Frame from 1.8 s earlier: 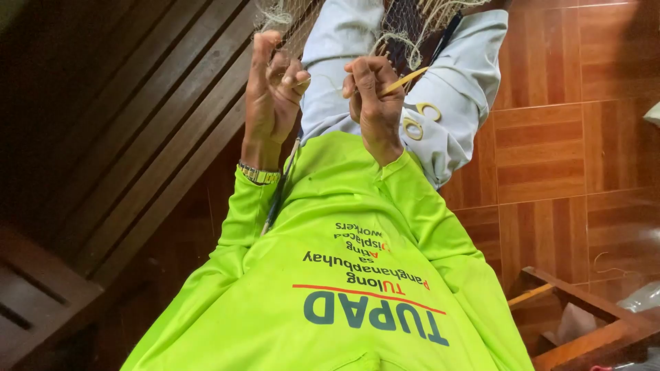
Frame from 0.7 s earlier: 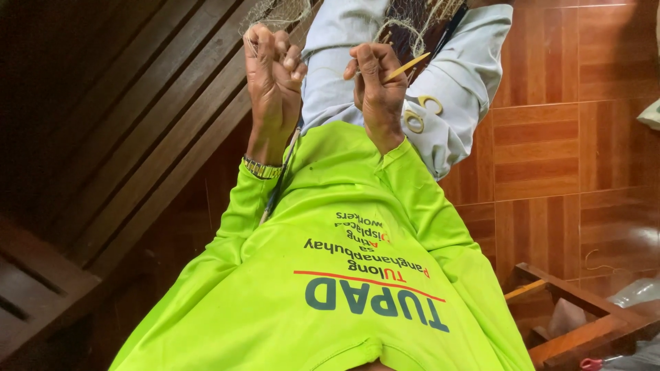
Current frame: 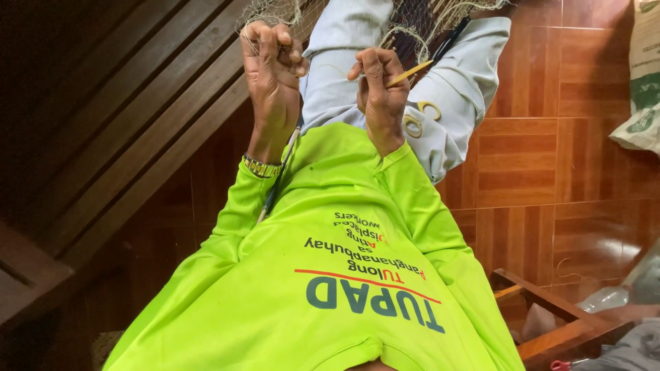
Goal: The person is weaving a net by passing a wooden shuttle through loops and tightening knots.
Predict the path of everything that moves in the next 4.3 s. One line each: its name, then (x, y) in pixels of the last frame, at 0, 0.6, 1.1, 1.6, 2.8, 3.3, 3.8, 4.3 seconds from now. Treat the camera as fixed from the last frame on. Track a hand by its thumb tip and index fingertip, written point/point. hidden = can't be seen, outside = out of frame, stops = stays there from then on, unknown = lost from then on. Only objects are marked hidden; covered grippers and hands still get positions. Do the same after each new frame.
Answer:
left hand: (265, 35)/(268, 37) (259, 36)/(262, 41) (259, 34)/(261, 32) (264, 33)/(265, 36) (275, 38)/(277, 40) (274, 35)/(280, 37) (295, 41)/(268, 23) (289, 39)/(277, 16)
right hand: (369, 55)/(360, 59) (375, 54)/(365, 59) (379, 55)/(370, 60) (378, 58)/(367, 62) (372, 61)/(361, 64) (374, 61)/(363, 64) (368, 62)/(360, 65) (358, 63)/(350, 65)

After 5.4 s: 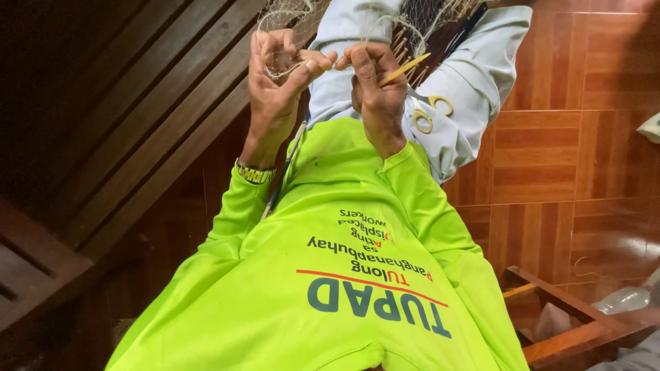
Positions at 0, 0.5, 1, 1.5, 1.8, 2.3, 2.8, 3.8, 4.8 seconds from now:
wooden netting shuttle: (402, 70) (402, 69) (404, 69) (404, 70) (409, 67) (407, 66) (426, 71) (470, 87) (629, 97)
pale mesh fishing net: (366, 19) (356, 14) (349, 21) (357, 24) (362, 21) (356, 24) (372, 25) outside outside
left hand: (318, 62)/(283, 51) (282, 55)/(277, 65) (274, 60)/(272, 67) (278, 49)/(293, 46) (281, 56)/(296, 50) (269, 48)/(294, 35) (278, 47)/(263, 6) outside (293, 38)/(311, 34)
right hand: (357, 53)/(350, 57) (358, 52)/(350, 54) (358, 52)/(353, 52) (361, 51)/(355, 52) (364, 50)/(358, 52) (364, 47)/(359, 51) (389, 52)/(384, 61) (437, 66)/(429, 77) (628, 60)/(604, 52)

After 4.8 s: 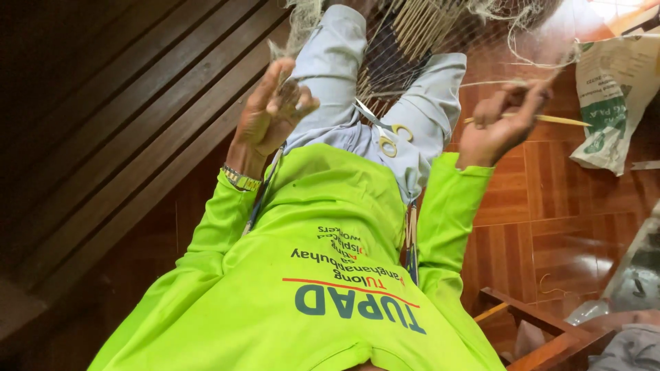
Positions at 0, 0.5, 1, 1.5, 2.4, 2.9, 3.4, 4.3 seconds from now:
wooden netting shuttle: (547, 118) (564, 94) hidden hidden (382, 83) (424, 109) (421, 111) (414, 109)
pale mesh fishing net: (423, 36) (429, 40) (406, 10) (390, 14) (362, 42) (378, 44) (373, 53) (379, 54)
left hand: (276, 72)/(291, 70) (247, 52)/(258, 32) (272, 55)/(226, 21) (259, 63)/(255, 35) (294, 66)/(297, 49) (267, 52)/(280, 43) (249, 58)/(254, 49) (269, 69)/(269, 64)
right hand: (541, 91)/(523, 85) (655, 66)/(621, 80) outside outside (388, 61)/(337, 60) (397, 90)/(391, 86) (393, 93)/(387, 89) (386, 94)/(383, 90)

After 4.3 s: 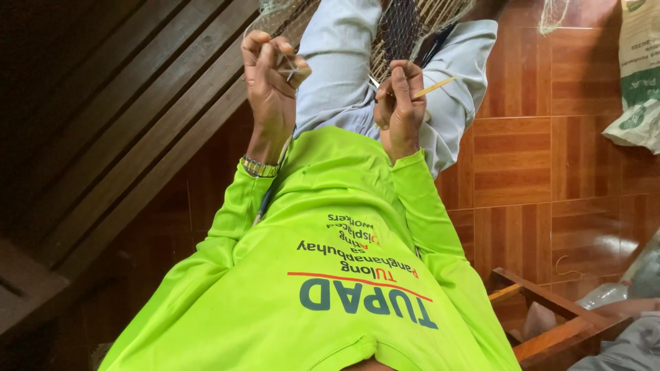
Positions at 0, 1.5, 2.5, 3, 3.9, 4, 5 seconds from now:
wooden netting shuttle: (430, 89) (410, 106) (449, 95) (446, 94) (441, 95) (449, 96) hidden
pale mesh fishing net: (392, 26) (397, 3) (391, 20) (387, 16) (387, 0) outside outside
left hand: (269, 47)/(269, 40) (291, 15)/(329, 9) (207, 34)/(232, 27) (206, 40)/(234, 35) (190, 33)/(212, 42) (185, 30)/(244, 24) outside
right hand: (399, 71)/(396, 67) (377, 91)/(373, 94) (424, 74)/(419, 75) (419, 74)/(414, 77) (413, 78)/(408, 79) (422, 79)/(417, 81) outside

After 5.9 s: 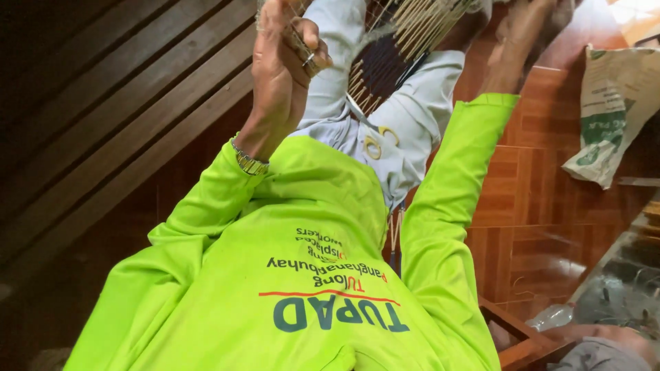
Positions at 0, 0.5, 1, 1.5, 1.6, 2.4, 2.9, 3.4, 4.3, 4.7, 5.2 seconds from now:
wooden netting shuttle: hidden hidden (392, 87) (386, 103) (386, 103) (377, 99) (363, 91) (354, 85) (371, 126) (371, 132) (388, 126)
pale mesh fishing net: (387, 12) (299, 54) (361, 33) (350, 47) (352, 50) (350, 46) (344, 35) (334, 25) (323, 19) outside outside
yellow-handled scissors: (371, 132) (371, 132) (371, 132) (371, 132) (371, 132) (371, 132) (371, 132) (371, 132) (357, 110) (365, 117) (376, 133)
left hand: (275, 12)/outside (278, 14)/(294, 29) (240, 19)/(264, 15) (216, 26)/(237, 27) (213, 25)/(234, 28) (258, 44)/(243, 44) (240, 31)/(245, 41) (231, 38)/(235, 49) (224, 42)/(222, 52) (248, 53)/(229, 52) (279, 70)/(233, 57)

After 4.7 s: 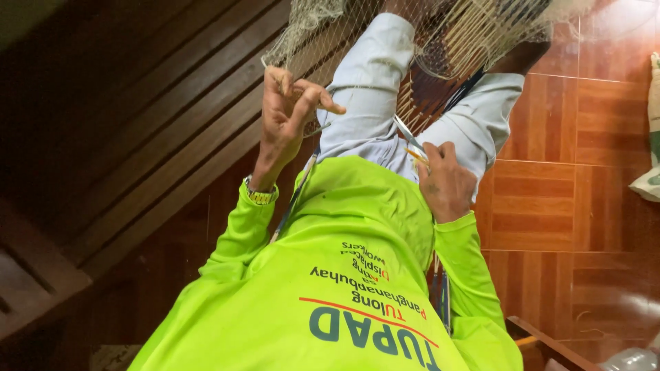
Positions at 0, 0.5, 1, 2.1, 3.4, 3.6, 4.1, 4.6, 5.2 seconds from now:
wooden netting shuttle: (417, 156) (435, 150) (440, 147) (455, 86) (443, 96) (443, 97) (441, 96) (440, 94) (436, 90)
pale mesh fishing net: (412, 26) (419, 12) (414, 15) (428, 38) (427, 63) (429, 66) (431, 71) (435, 79) (432, 80)
yellow-handled scissors: (415, 143) (425, 159) (427, 141) (386, 136) (380, 136) stops
left hand: (311, 91)/(295, 91) (337, 104)/(298, 94) (320, 96)/(296, 96) (322, 74)/(328, 83) (353, 79)/(313, 82) (351, 79)/(313, 83) (346, 76)/(318, 83) (340, 79)/(323, 85) (330, 82)/(320, 90)
right hand: (419, 165)/(427, 148) (425, 168)/(432, 159) (427, 171)/(443, 140) (410, 77)/(401, 78) (401, 76)/(396, 80) (401, 78)/(397, 81) (400, 77)/(396, 81) (398, 75)/(392, 78) (391, 74)/(387, 77)

